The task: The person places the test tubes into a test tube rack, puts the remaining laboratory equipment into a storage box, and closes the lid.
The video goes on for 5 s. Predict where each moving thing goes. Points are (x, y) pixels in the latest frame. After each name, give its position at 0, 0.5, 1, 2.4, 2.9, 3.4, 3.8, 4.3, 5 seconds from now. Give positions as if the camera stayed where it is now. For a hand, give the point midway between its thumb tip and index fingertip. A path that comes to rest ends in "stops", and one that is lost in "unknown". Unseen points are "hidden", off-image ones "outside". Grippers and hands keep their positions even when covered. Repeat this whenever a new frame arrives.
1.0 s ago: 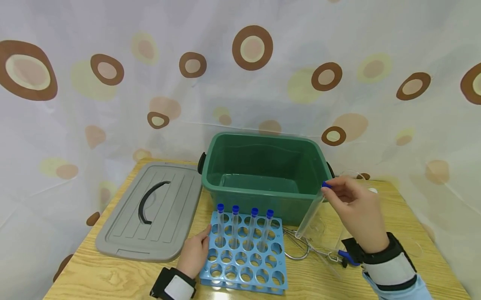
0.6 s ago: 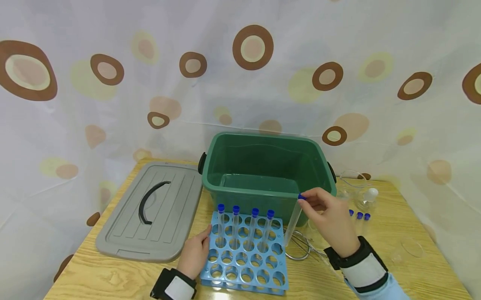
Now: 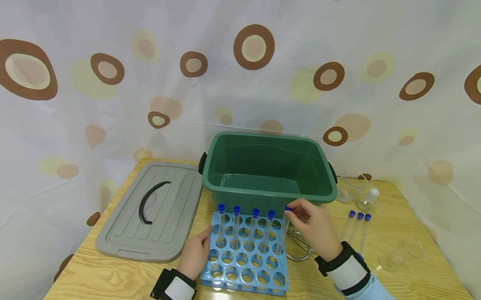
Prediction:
clear test tube with blue cap: (346, 230) (346, 230) (346, 230) (346, 230) (346, 230) (342, 224) (361, 217) (374, 195) (325, 192)

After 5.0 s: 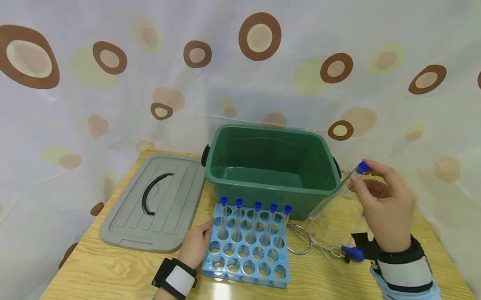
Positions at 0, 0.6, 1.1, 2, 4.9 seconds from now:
clear test tube with blue cap: (336, 193) (253, 220) (222, 230) (218, 236) (217, 231)
clear test tube with blue cap: (355, 230) (355, 230) (355, 230) (355, 230) (351, 220)
right hand: (356, 169) (265, 197) (230, 210) (224, 217) (361, 195)

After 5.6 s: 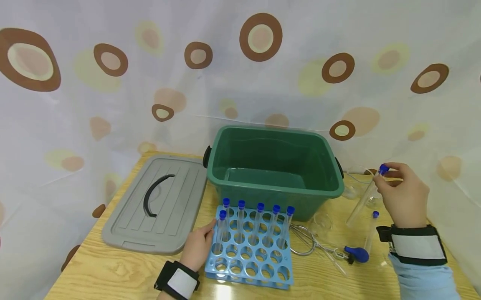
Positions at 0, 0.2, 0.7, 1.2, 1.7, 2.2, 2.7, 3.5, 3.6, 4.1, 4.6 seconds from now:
clear test tube with blue cap: (365, 197) (366, 191) (370, 187) (356, 192) (324, 204) (285, 213) (249, 224) (234, 236) stops
right hand: (381, 169) (383, 165) (389, 161) (377, 164) (340, 176) (294, 189) (259, 205) (239, 219) (238, 220) (238, 223) (240, 219)

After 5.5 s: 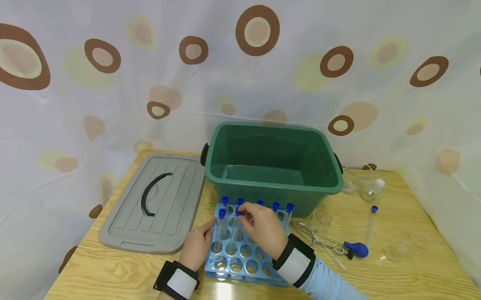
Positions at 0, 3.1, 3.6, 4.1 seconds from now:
clear test tube with blue cap: (370, 228) hidden hidden (371, 202)

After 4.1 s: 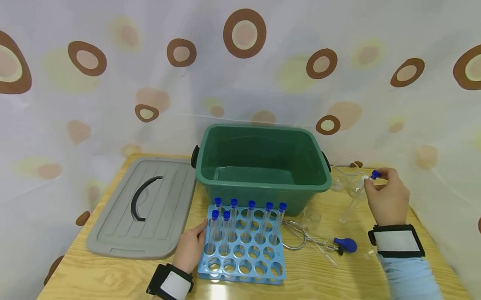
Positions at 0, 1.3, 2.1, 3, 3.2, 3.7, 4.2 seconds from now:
clear test tube with blue cap: (358, 198) (289, 213) (245, 235) stops
right hand: (371, 174) (305, 191) (253, 218) (248, 216) (254, 217) (323, 217) (313, 242)

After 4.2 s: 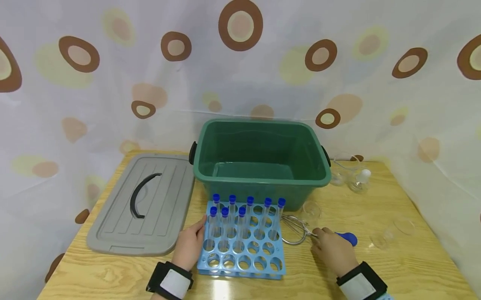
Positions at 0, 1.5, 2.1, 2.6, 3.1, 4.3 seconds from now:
clear test tube with blue cap: (277, 220) (277, 220) (277, 220) (277, 220) (277, 220) (309, 242)
clear test tube with blue cap: (211, 229) (211, 229) (211, 229) (211, 229) (211, 229) (240, 249)
clear test tube with blue cap: (224, 230) (224, 230) (224, 230) (224, 230) (224, 230) (255, 251)
clear test tube with blue cap: (240, 229) (240, 229) (240, 229) (240, 229) (240, 229) (270, 250)
light blue test tube rack: (242, 240) (242, 240) (242, 240) (242, 240) (242, 240) (270, 259)
metal ring clamp and blue-bulb dropper: (314, 236) (331, 229) (330, 212) (323, 195) (324, 200) (324, 200)
left hand: (213, 218) (212, 218) (214, 218) (214, 218) (214, 218) (237, 234)
right hand: (314, 237) (343, 239) (344, 223) (337, 205) (314, 212) (302, 265)

